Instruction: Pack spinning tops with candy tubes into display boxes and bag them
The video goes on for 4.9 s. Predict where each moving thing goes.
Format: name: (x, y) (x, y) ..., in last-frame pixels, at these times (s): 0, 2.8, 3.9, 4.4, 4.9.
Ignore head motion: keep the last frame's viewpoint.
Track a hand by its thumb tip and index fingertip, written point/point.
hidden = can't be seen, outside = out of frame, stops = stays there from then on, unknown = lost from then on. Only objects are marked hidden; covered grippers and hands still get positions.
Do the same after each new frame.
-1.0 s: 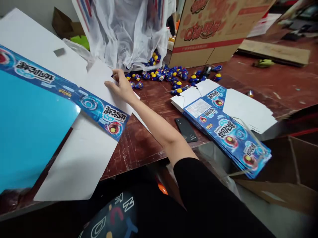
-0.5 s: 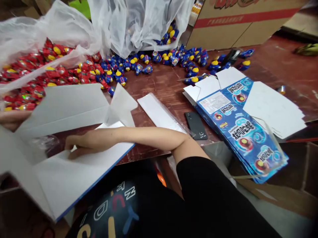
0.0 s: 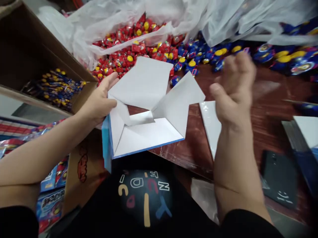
blue and white cardboard display box: (144, 119) (154, 76) (133, 95) (128, 88) (128, 88)
right hand: (217, 89)/(228, 59) (167, 100)/(167, 112) (126, 104)/(126, 99) (159, 79)/(161, 63) (165, 84)/(171, 79)

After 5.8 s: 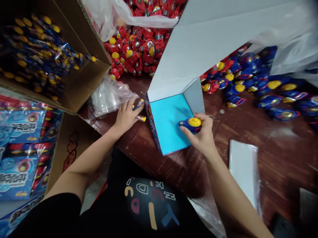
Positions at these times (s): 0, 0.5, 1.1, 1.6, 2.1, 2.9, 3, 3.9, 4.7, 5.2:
blue and white cardboard display box: (173, 109) (173, 109) (173, 109) (177, 111) (176, 112) (177, 116) (178, 114) (180, 108) stops
blue spinning top launcher: (191, 124) (173, 139) (176, 128) (180, 101) (166, 95) (162, 98) (162, 98) (170, 93) stops
blue spinning top launcher: hidden hidden hidden hidden hidden hidden hidden hidden (184, 137) (178, 114)
candy tube with yellow cap: (141, 118) (145, 138) (152, 131) (162, 102) hidden hidden hidden (161, 105) (161, 105) hidden
candy tube with yellow cap: hidden (122, 112) (122, 112) (122, 112) (122, 112) (122, 112) (122, 112) (149, 128) (153, 138) (164, 114)
left hand: (137, 114)/(143, 105) (154, 146)/(151, 137) (158, 140)/(156, 126) (173, 157)/(179, 147) (159, 148)/(170, 147) (161, 147)/(170, 145) (162, 151)/(172, 147) (152, 130)/(154, 121) (160, 142)/(160, 140) (165, 151)/(165, 136)
right hand: (183, 128)/(194, 117) (163, 147)/(163, 131) (177, 139)/(176, 118) (183, 111)/(184, 93) (177, 92)/(168, 92) (166, 95)/(162, 95) (164, 95)/(160, 91) unknown

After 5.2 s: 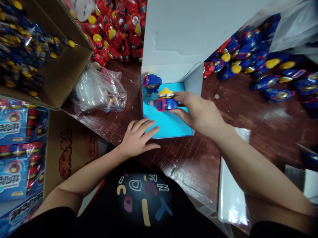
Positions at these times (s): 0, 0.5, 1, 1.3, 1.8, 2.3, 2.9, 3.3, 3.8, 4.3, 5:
blue spinning top launcher: (166, 102) (157, 96) (153, 91) stops
blue spinning top launcher: hidden hidden hidden hidden hidden (217, 64) (192, 135) (176, 130) (185, 117) (152, 112) (157, 113)
red spinning top launcher: hidden hidden hidden (210, 67) (236, 95) (203, 108) (203, 108) (203, 108) (203, 108) (203, 108) (180, 154)
candy tube with yellow cap: hidden hidden (119, 96) (132, 111) (160, 135) (165, 117) (159, 132) (147, 130) (159, 113) hidden hidden
candy tube with yellow cap: (122, 102) (122, 102) (122, 102) (122, 102) (122, 102) (122, 102) (122, 102) (122, 102) (122, 102) (112, 106) (153, 150)
left hand: (157, 142)/(155, 126) (137, 121)/(135, 117) (121, 101)/(116, 99) (130, 115)/(129, 108) (159, 140)/(163, 132) (167, 121)/(165, 113) (166, 135)/(165, 136) (154, 135)/(155, 131) (128, 124)/(126, 118) (113, 110)/(111, 104) (156, 157)/(161, 150)
right hand: (173, 113)/(174, 102) (160, 106)/(165, 100) (200, 75)/(200, 67) (203, 65)/(216, 64) (223, 108)/(233, 98) (205, 67)/(215, 59) (192, 147)/(180, 134) (183, 147)/(192, 115) (177, 128)/(180, 104) (156, 121)/(154, 100) (186, 162)/(186, 147)

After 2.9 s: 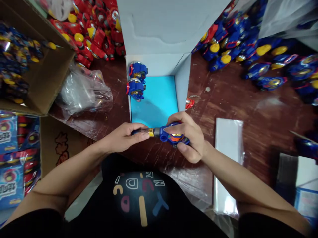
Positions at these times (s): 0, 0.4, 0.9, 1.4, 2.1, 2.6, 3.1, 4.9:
blue spinning top launcher: (172, 134) (160, 129) (164, 115) (136, 112) (140, 113) stops
red spinning top launcher: (190, 104) (190, 104) (190, 104) (190, 104) (168, 154) (165, 155) (184, 132) (175, 76)
candy tube with yellow cap: (144, 132) (132, 131) (141, 114) hidden hidden hidden hidden hidden
candy tube with yellow cap: hidden hidden (94, 109) (100, 109) (142, 153) (146, 153) (157, 137) (166, 86)
left hand: (150, 135)/(151, 135) (138, 136)/(140, 131) (116, 126)/(115, 119) (101, 112)/(100, 106) (142, 157)/(148, 150) (143, 156)/(148, 148) (152, 142)/(159, 125) (31, 82)/(20, 78)
right hand: (173, 145)/(162, 133) (167, 145)/(169, 113) (160, 127)/(157, 103) (141, 121)/(136, 100) (171, 160)/(168, 146) (162, 159)/(158, 141) (191, 134)/(185, 110) unknown

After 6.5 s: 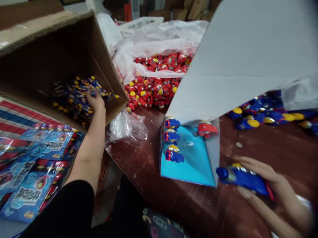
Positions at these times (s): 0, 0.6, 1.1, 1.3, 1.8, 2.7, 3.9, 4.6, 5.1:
blue spinning top launcher: (244, 180) (208, 187) (213, 209) (207, 202) (192, 190) (180, 181) stops
red spinning top launcher: hidden hidden hidden hidden hidden hidden hidden (256, 143) (245, 196)
candy tube with yellow cap: (93, 93) (170, 175) (178, 198) (181, 199) (176, 180) hidden hidden hidden hidden
left hand: (98, 94)/(96, 91) (175, 184)/(181, 174) (185, 188)/(173, 205) (183, 205)/(182, 195) (181, 193)/(163, 158) (172, 181)/(166, 165) (140, 150)/(138, 139) unknown
right hand: (230, 183)/(235, 161) (192, 194)/(192, 179) (195, 214)/(194, 196) (193, 208)/(192, 188) (190, 194)/(180, 179) (179, 191)/(172, 171) (239, 149)/(244, 137) (240, 146)/(255, 141) (225, 195)/(242, 188)

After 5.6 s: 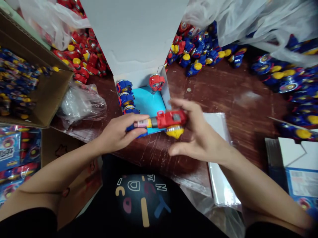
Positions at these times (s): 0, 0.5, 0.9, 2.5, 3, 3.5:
red spinning top launcher: (170, 121) (164, 76) (140, 88) (137, 85) stops
candy tube with yellow cap: (142, 124) (139, 88) hidden hidden hidden hidden
left hand: (145, 129)/(148, 121) (137, 99)/(136, 76) (130, 82)/(134, 78) unknown
right hand: (165, 143)/(169, 108) (160, 90)/(161, 64) (137, 91)/(140, 85) unknown

